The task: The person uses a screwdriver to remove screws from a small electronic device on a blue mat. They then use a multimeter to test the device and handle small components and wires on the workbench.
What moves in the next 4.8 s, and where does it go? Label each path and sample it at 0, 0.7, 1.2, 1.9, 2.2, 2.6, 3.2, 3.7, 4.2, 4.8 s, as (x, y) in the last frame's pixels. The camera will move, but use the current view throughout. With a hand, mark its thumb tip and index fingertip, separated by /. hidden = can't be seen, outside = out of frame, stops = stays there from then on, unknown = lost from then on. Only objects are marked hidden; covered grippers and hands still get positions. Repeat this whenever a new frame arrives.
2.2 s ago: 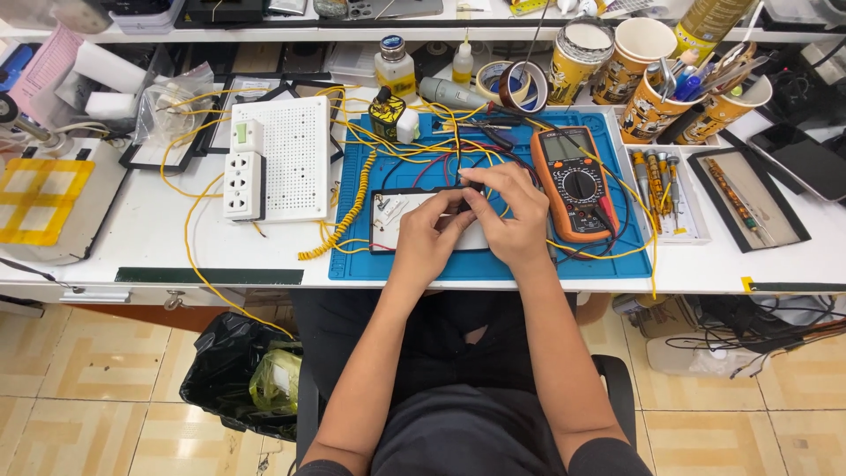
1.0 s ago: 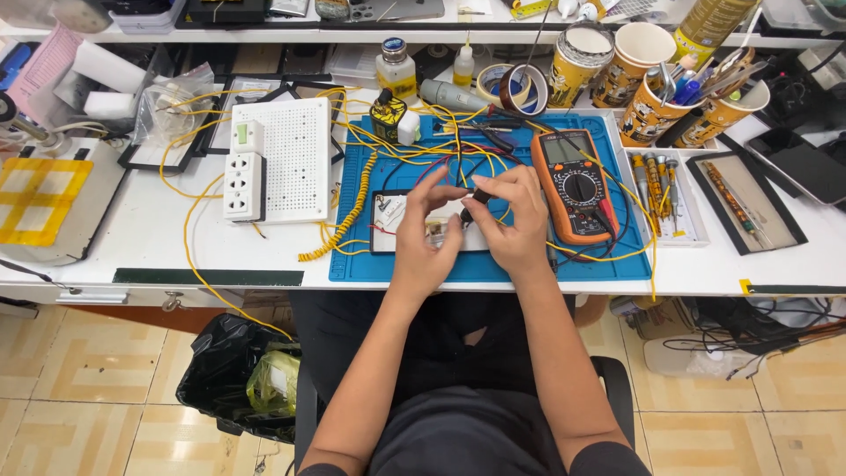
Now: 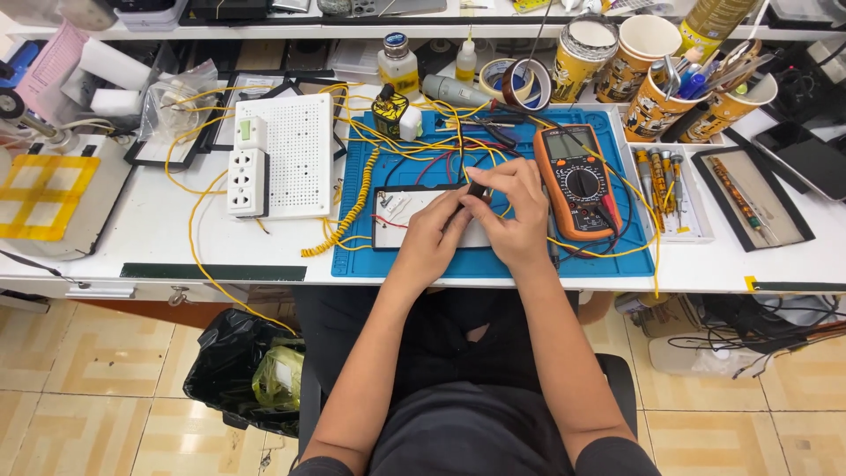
left hand: (467, 211)/(476, 183) (471, 205)/(466, 201) stops
right hand: (461, 191)/(467, 171) (458, 187)/(455, 172) (457, 187)/(457, 171) (460, 188)/(452, 172) (456, 192)/(460, 172) (462, 183)/(455, 168) (453, 192)/(449, 174) (460, 186)/(452, 167) (463, 183)/(463, 160) (464, 185)/(452, 166)

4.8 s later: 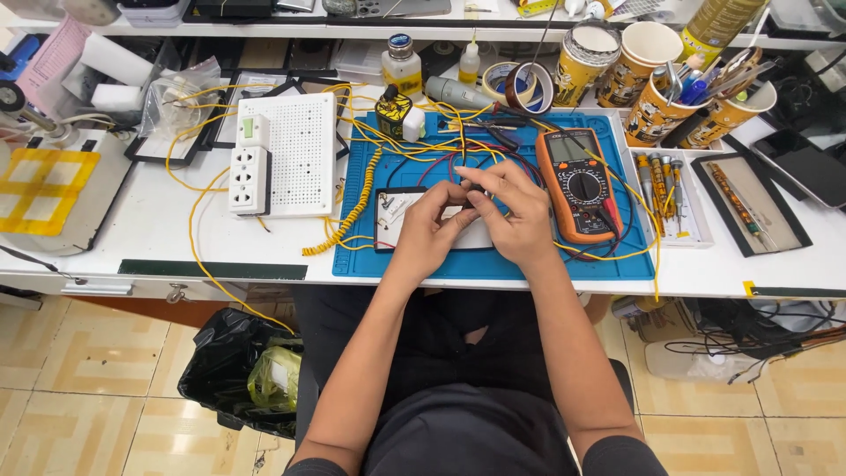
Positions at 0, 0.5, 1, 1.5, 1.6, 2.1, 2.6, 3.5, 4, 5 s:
left hand: (475, 211)/(474, 197) (477, 207)/(480, 191) (470, 203)/(476, 180) (466, 195)/(475, 177) (466, 193)/(476, 176) (467, 195)/(476, 181) (470, 195)/(478, 181) (468, 202)/(471, 187) (477, 205)/(480, 193) (476, 206)/(472, 198)
right hand: (470, 187)/(459, 167) (467, 188)/(476, 167) (465, 197)/(477, 170) (467, 205)/(477, 169) (465, 206)/(477, 166) (465, 199)/(476, 166) (466, 199)/(477, 165) (454, 194)/(466, 163) (465, 187)/(470, 167) (465, 184)/(462, 164)

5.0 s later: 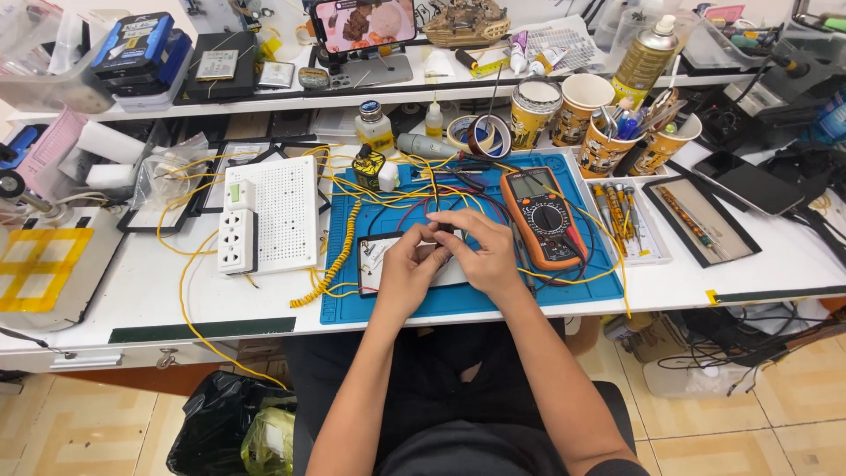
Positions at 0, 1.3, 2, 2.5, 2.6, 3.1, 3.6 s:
left hand: (450, 249)/(445, 241) (447, 252)/(442, 231) (444, 246)/(428, 211) (449, 250)/(438, 214) (450, 250)/(439, 215) (450, 250)/(433, 216) (380, 261)/(374, 243)
right hand: (436, 230)/(430, 213) (442, 236)/(443, 211) (444, 233)/(443, 202) (443, 230)/(439, 206) (442, 231)/(437, 209) (444, 229)/(444, 203) (455, 227)/(475, 196)

